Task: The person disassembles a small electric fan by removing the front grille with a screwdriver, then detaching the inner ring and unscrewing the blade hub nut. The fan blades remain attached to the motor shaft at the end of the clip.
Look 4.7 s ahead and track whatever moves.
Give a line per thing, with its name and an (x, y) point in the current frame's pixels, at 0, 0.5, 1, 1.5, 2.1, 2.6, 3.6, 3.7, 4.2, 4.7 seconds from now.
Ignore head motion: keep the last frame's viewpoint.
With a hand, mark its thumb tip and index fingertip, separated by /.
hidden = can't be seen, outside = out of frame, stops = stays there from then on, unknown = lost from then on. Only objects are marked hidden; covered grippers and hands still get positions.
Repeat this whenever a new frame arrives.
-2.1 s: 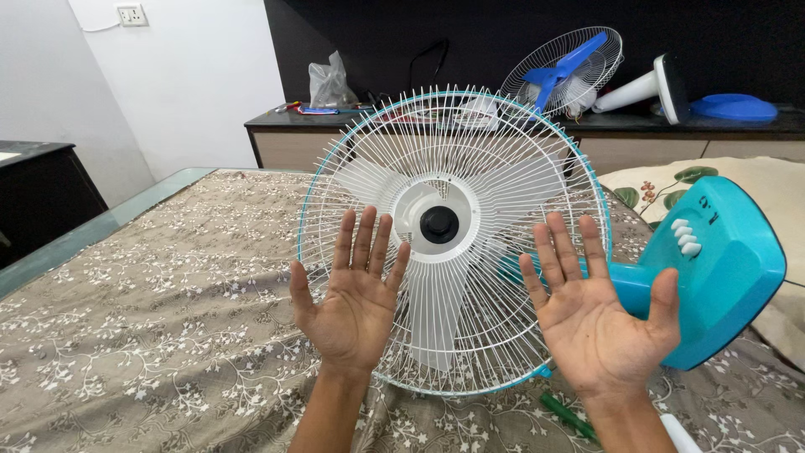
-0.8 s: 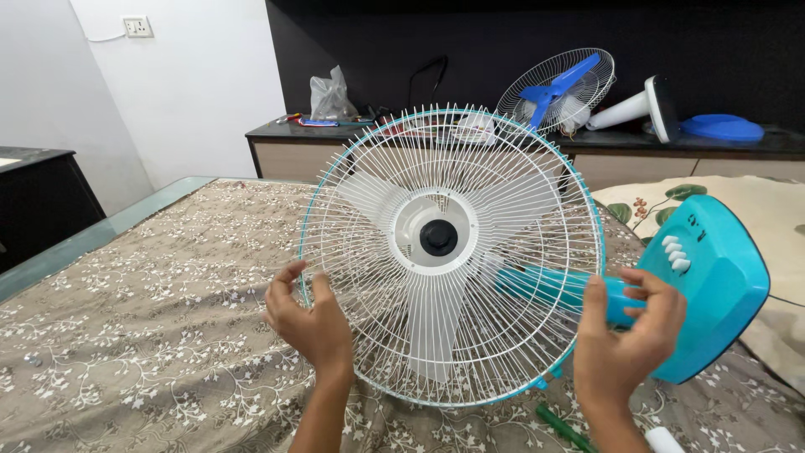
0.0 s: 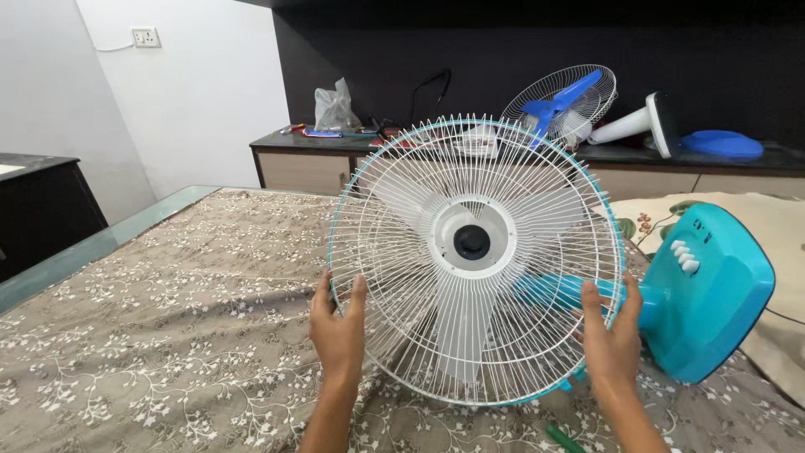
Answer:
green-handled screwdriver: (567, 442) (567, 442) (567, 442) (567, 442) (567, 442) (567, 442) (590, 367) (623, 354) (620, 331) (651, 347)
left hand: (360, 279)/(327, 274) (373, 286)/(335, 272) (370, 287)/(337, 271) (367, 287)/(322, 280) (378, 294)/(332, 276) (375, 299)/(327, 313) (372, 298)/(331, 310) (372, 300)/(331, 312) (369, 300)/(327, 310) (380, 274)/(330, 279)
right hand: (587, 284)/(631, 277) (597, 285)/(626, 275) (584, 301)/(625, 271) (589, 320)/(600, 299) (568, 321)/(576, 298) (544, 334)/(574, 298) (571, 378)/(583, 370) (590, 345)/(591, 337) (578, 309)/(603, 306) (627, 318)/(650, 310)

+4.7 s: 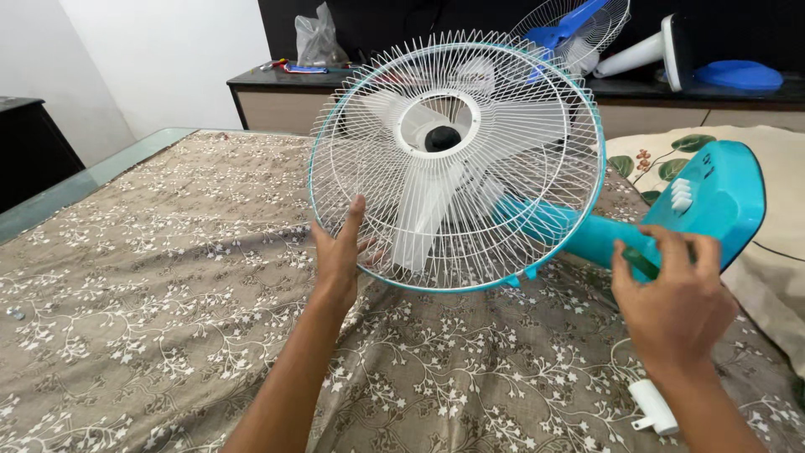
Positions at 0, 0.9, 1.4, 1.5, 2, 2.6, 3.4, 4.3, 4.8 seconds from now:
teal table fan with white wire grille: (491, 186) (498, 182) (490, 186) (490, 190) (475, 188) (458, 189) (451, 182) (458, 191) (456, 191)
green-handled screwdriver: (639, 262) (698, 283) (686, 300) (672, 310) (563, 364) (417, 318) (419, 276) (438, 275) (437, 274)
left hand: (361, 206)/(313, 216) (377, 212)/(374, 233) (383, 219)/(376, 235) (376, 218)/(372, 227) (343, 221)/(360, 232) (318, 231)/(354, 235) (345, 255)/(365, 273) (370, 274)/(375, 278) (368, 274)/(374, 277)
right hand: (621, 245)/(645, 236) (650, 255)/(724, 251) (637, 269)/(721, 252) (627, 274)/(717, 251) (545, 289)/(546, 284) (396, 292)/(403, 288) (408, 270)/(410, 266) (426, 275)/(432, 273) (426, 271)/(429, 271)

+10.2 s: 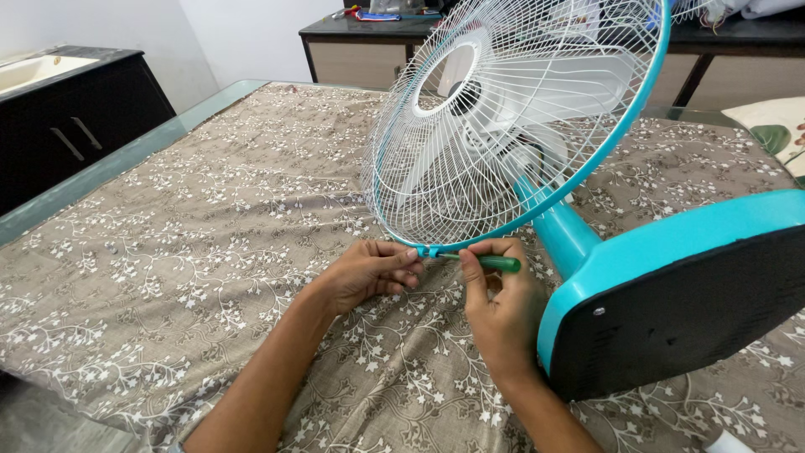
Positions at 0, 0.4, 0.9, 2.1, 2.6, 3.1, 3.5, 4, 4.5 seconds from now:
right hand: (461, 253)/(472, 257) (474, 249)/(465, 255) (481, 249)/(490, 265) (474, 248)/(487, 252) (477, 251)/(508, 221) (471, 254)/(489, 237) (473, 253)/(492, 241) (482, 253)/(500, 226) (467, 254)/(485, 244)

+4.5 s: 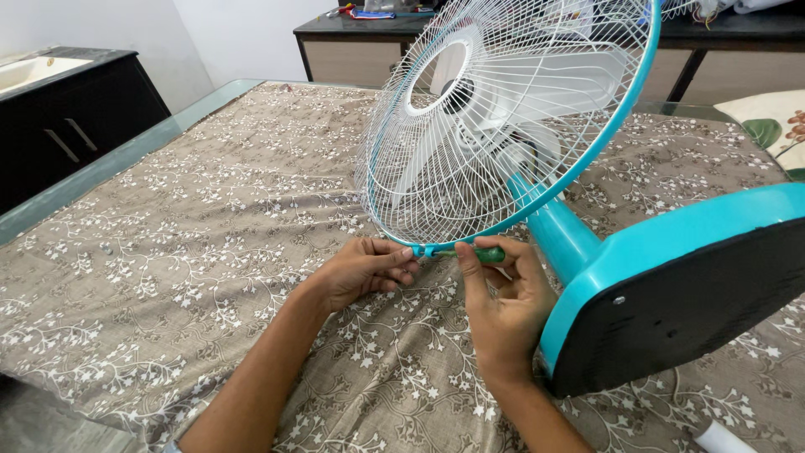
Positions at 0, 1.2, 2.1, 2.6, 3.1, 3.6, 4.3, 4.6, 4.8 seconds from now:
green-handled screwdriver: (470, 254) (472, 253) (478, 250) (490, 249) (490, 248) (484, 257) (487, 248) stops
right hand: (461, 252)/(478, 242) (463, 251)/(474, 234) (483, 247)/(498, 212) (488, 246)/(504, 225) (486, 249)/(507, 229) (472, 254)/(491, 247) (483, 249)/(501, 234) (478, 249)/(495, 233) (476, 250)/(490, 238)

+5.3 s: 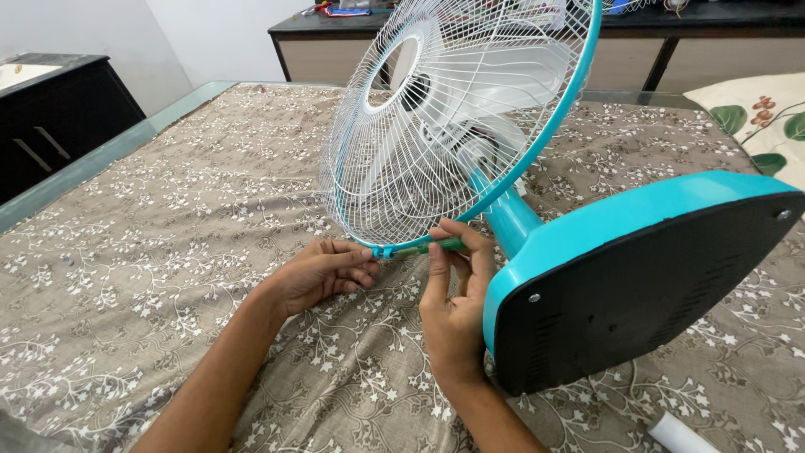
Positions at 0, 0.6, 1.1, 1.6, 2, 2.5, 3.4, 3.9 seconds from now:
right hand: (431, 247)/(445, 225) (433, 245)/(439, 224) (448, 251)/(456, 214) (437, 246)/(443, 221) (449, 250)/(464, 210) (433, 246)/(441, 220) (428, 248)/(440, 222) (442, 246)/(444, 219)

